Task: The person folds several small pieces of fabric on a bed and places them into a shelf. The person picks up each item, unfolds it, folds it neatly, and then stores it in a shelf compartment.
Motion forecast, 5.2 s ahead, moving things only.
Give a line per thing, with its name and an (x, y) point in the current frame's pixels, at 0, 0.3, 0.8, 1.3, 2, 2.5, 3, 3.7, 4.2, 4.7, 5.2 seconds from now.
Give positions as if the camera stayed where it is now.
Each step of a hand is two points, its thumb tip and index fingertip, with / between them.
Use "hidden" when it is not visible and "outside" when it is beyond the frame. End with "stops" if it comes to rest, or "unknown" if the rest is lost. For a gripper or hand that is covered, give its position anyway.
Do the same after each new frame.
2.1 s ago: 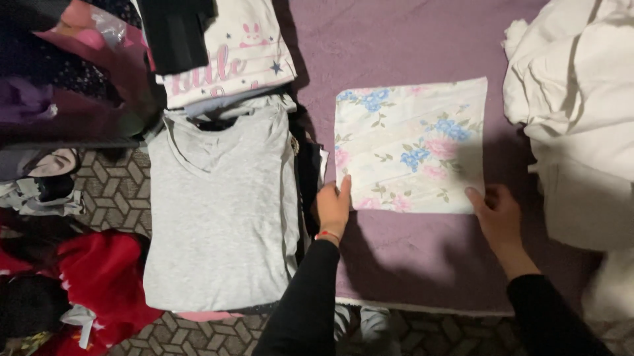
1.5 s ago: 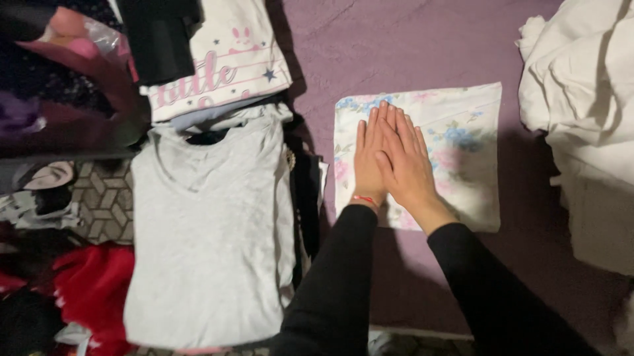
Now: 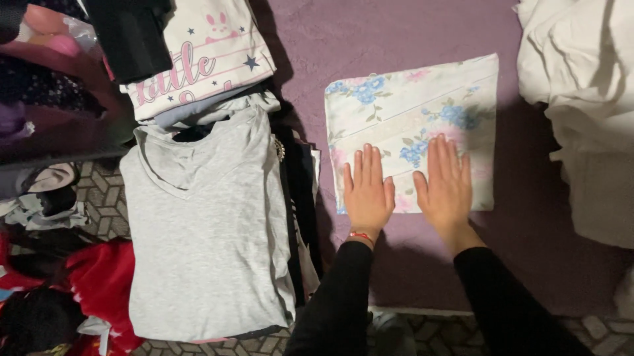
white floral cloth: (413, 138) (413, 138) (418, 164) (432, 225) (451, 132) (420, 224) (417, 260) (420, 205) (415, 198) stops
left hand: (390, 177)/(375, 148) (371, 178)/(343, 154) (405, 136)/(376, 102) (456, 148)/(433, 136) (351, 140)/(355, 117) (366, 285)/(377, 282) (371, 317)/(377, 301) (373, 208)/(360, 201) (362, 191)/(354, 201) (401, 211)/(402, 188) (406, 200)/(389, 168)
right hand: (412, 170)/(428, 140) (452, 171)/(476, 144) (455, 89)/(483, 97) (439, 132)/(450, 111) (583, 141)/(558, 104) (509, 275)/(477, 252) (505, 284)/(492, 266) (490, 156)/(489, 160) (478, 152)/(478, 152) (457, 182)/(470, 159) (409, 195)/(421, 162)

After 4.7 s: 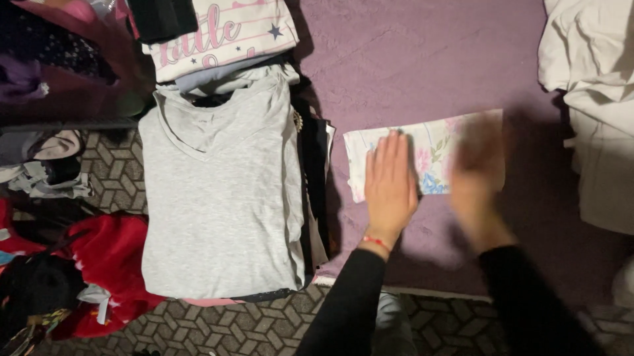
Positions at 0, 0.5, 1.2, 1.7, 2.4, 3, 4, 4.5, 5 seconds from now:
white floral cloth: (427, 155) (427, 155) (427, 155) (427, 160) outside hidden hidden hidden hidden
left hand: (403, 171)/(407, 145) (408, 167)/(393, 131) (369, 170)/(356, 139) (381, 152)/(360, 152) (510, 231)/(489, 194) unknown
right hand: (465, 140)/(480, 118) (412, 162)/(427, 127) (457, 157)/(488, 127) (466, 153)/(487, 151) outside outside unknown

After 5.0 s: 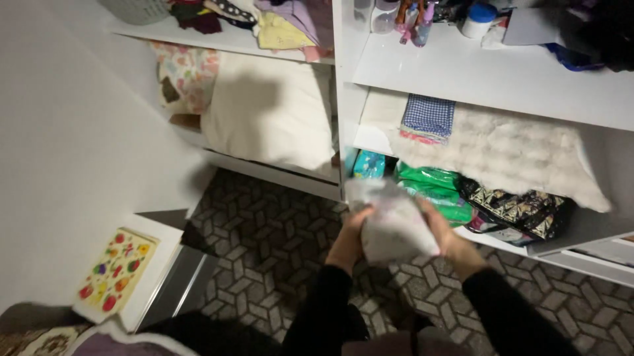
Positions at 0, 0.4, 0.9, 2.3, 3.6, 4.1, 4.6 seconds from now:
white floral cloth: (392, 223) (406, 235) (454, 189) hidden (459, 112) (459, 112) hidden
left hand: (393, 207)/(388, 209) (385, 245)/(389, 223) (451, 183)/(439, 167) (455, 140)/(458, 139) (409, 205)/(414, 200) (324, 242)/(328, 238) (260, 276)/(259, 269)
right hand: (417, 195)/(397, 209) (421, 238)/(412, 236) (467, 191)/(463, 188) (488, 146)/(489, 137) (412, 201)/(414, 200) (325, 234)/(324, 230) (261, 274)/(248, 266)

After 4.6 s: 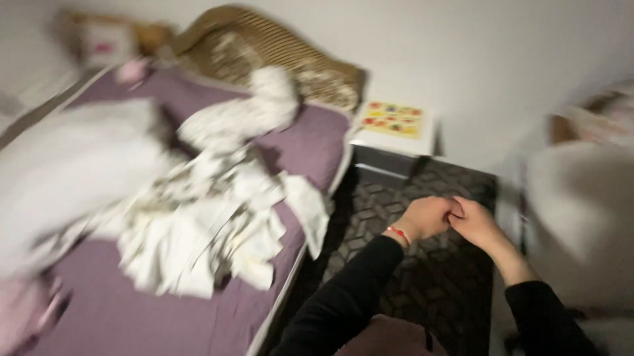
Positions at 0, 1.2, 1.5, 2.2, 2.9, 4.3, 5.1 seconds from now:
plain white cloth: (178, 237) (178, 237) (178, 237) (201, 226) (144, 216) (91, 208) (44, 248)
left hand: (451, 220)/(457, 216) (224, 235)/(228, 233) (219, 245)/(221, 244) (218, 247)/(216, 257) (145, 207)/(143, 206) outside (12, 202)/outside
right hand: (444, 217)/(447, 201) (242, 238)/(241, 236) (224, 227)/(225, 233) (210, 234)/(206, 230) (169, 206)/(175, 206) (6, 78)/(16, 64) outside

